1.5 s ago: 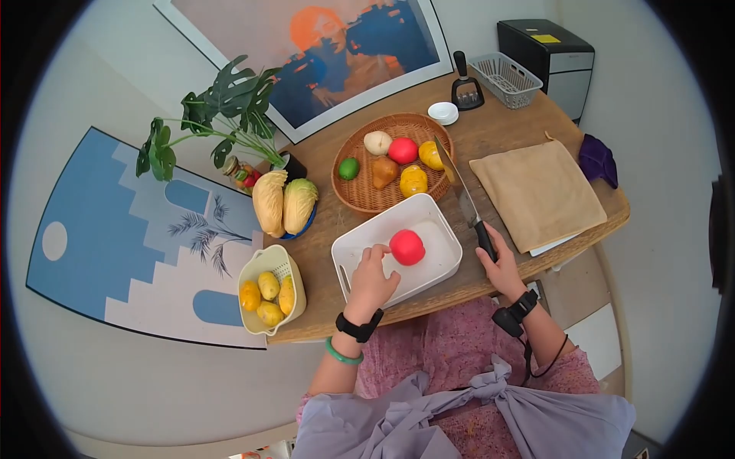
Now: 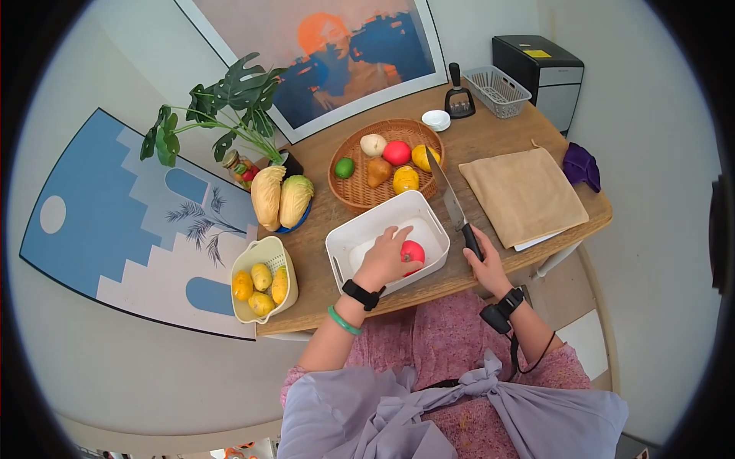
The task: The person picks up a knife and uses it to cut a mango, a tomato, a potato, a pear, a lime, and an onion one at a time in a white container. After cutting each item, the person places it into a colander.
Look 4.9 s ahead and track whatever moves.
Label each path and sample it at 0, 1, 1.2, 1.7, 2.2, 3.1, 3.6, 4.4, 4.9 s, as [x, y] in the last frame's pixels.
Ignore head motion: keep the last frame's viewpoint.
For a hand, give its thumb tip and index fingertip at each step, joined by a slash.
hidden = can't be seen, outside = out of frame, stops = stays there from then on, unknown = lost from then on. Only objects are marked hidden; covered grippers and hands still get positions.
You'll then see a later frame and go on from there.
kitchen knife with black handle: [455, 209] [403, 234] [402, 236] [402, 239] [405, 239] [402, 246] stops
red tomato: [410, 254] [392, 247] stops
left hand: [418, 262]/[408, 229] [395, 265]/[382, 247] stops
right hand: [466, 252]/[470, 229] [431, 280]/[430, 251] [431, 281]/[429, 253] [432, 285]/[430, 258] stops

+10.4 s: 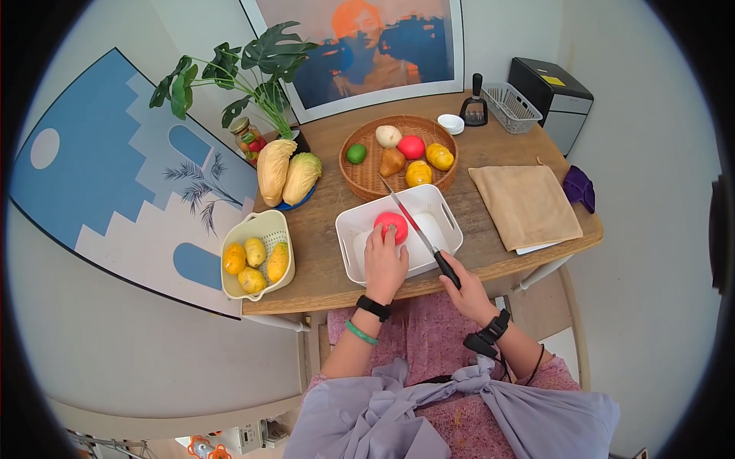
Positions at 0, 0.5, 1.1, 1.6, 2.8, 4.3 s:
left hand: [401, 246]/[392, 226] [401, 247]/[392, 225] [400, 248]/[391, 226] [402, 248]/[391, 229] [402, 246]/[392, 228] [409, 241]/[385, 244]

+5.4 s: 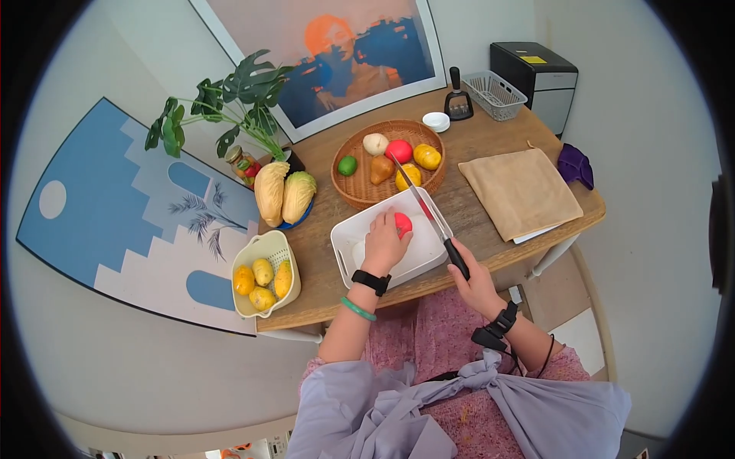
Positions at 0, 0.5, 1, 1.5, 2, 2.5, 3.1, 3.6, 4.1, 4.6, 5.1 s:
kitchen knife with black handle: [432, 217] [425, 226] [412, 236] stops
red tomato: [397, 226] [402, 237] [398, 253] [389, 248] [393, 245] [394, 244] [397, 241] [397, 241] [399, 240] [394, 241] [389, 242]
left hand: [407, 236]/[392, 208] [407, 248]/[394, 227] [401, 265]/[398, 250] [386, 252]/[380, 239] [386, 252]/[384, 241] [390, 252]/[385, 240] [397, 253]/[383, 237] [400, 256]/[387, 235] [404, 253]/[390, 230] [399, 250]/[380, 227] [397, 253]/[377, 233]
right hand: [453, 267]/[455, 238] [450, 276]/[452, 247] [439, 280]/[438, 252] [432, 278]/[430, 251] [433, 278]/[431, 251] [434, 278]/[431, 250] [437, 278]/[435, 252] [437, 277]/[436, 251] [439, 276]/[438, 250] [437, 277]/[436, 250] [432, 275]/[432, 251]

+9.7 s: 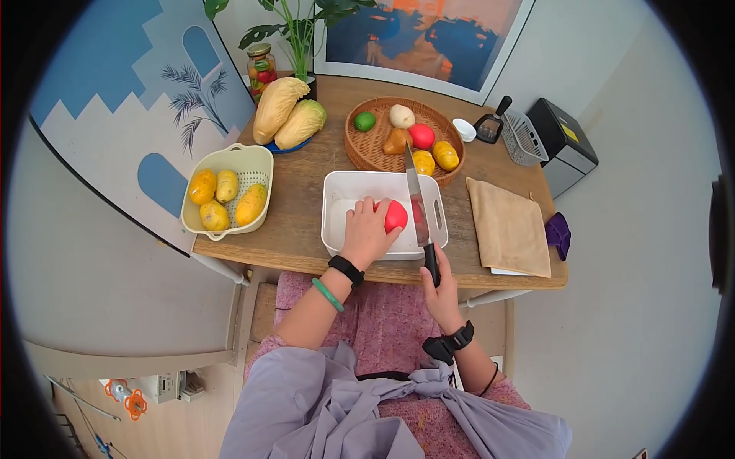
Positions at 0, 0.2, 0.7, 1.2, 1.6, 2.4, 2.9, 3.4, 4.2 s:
left hand: [396, 232]/[390, 204] [398, 231]/[393, 202] [400, 232]/[388, 201] [381, 237]/[383, 205] [388, 235]/[385, 204] [382, 229]/[383, 203] [390, 231]/[381, 209] [387, 229]/[391, 199] [396, 232]/[385, 209]

